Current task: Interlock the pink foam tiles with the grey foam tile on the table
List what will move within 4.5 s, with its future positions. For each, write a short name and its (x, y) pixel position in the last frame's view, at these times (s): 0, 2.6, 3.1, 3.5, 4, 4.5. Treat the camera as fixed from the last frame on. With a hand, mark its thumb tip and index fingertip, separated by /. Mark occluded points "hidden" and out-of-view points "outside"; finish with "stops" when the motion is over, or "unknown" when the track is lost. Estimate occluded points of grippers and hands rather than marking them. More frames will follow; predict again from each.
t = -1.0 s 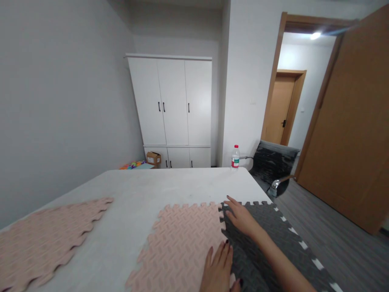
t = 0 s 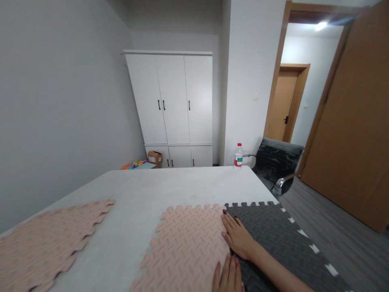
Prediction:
pink foam tile: (44, 242) hidden (245, 175) (248, 187) (244, 184) (243, 183)
right hand: (223, 233)/(222, 218) (291, 238)/(287, 224) (289, 197)/(282, 192) (266, 195)/(264, 190) (260, 191)/(259, 188) (260, 193)/(257, 188)

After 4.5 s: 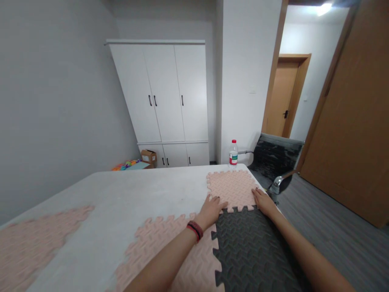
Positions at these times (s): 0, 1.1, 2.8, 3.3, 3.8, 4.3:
pink foam tile: (33, 243) (33, 243) (112, 189) (186, 190) (183, 194) (181, 195)
left hand: (220, 209)/(227, 202) (243, 208)/(240, 194) (74, 220)/(75, 225) (153, 209)/(150, 212) (152, 214)/(150, 215) (151, 215)/(152, 215)
right hand: (255, 197)/(252, 190) (243, 202)/(252, 189) (236, 196)/(239, 193) (214, 194)/(213, 193) (207, 206)/(209, 203) (206, 208)/(207, 204)

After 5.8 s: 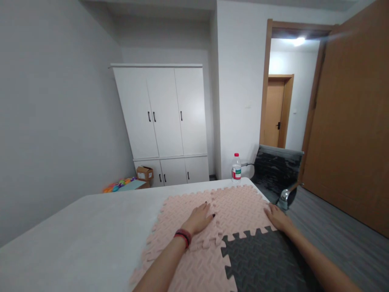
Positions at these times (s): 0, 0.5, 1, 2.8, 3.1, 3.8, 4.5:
left hand: (213, 216)/(210, 205) (220, 218)/(216, 205) (217, 214)/(216, 206) (205, 211)/(204, 201) unknown

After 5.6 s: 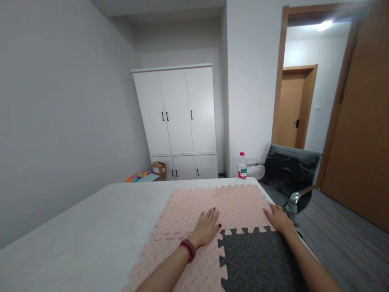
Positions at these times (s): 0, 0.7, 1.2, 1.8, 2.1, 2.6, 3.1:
grey foam tile: (260, 263) (260, 263) (260, 263) (260, 263) (260, 263) outside outside
pink foam tile: (185, 269) (185, 269) (185, 269) (185, 269) (185, 269) (177, 282) outside
pink foam tile: (241, 207) (241, 207) (241, 207) (241, 207) (241, 207) (245, 209) (247, 219)
pink foam tile: (190, 210) (190, 210) (190, 210) (190, 210) (190, 210) (188, 210) (187, 221)
left hand: (220, 226)/(221, 213) (182, 221)/(184, 211) (180, 221)/(182, 210) (205, 233)/(208, 213) (206, 233)/(207, 213) (221, 257)/(221, 242) outside
right hand: (267, 209)/(271, 205) (268, 209)/(271, 204) (268, 209)/(270, 204) (267, 208)/(271, 204) (267, 209)/(270, 204) (284, 289)/(272, 255) outside

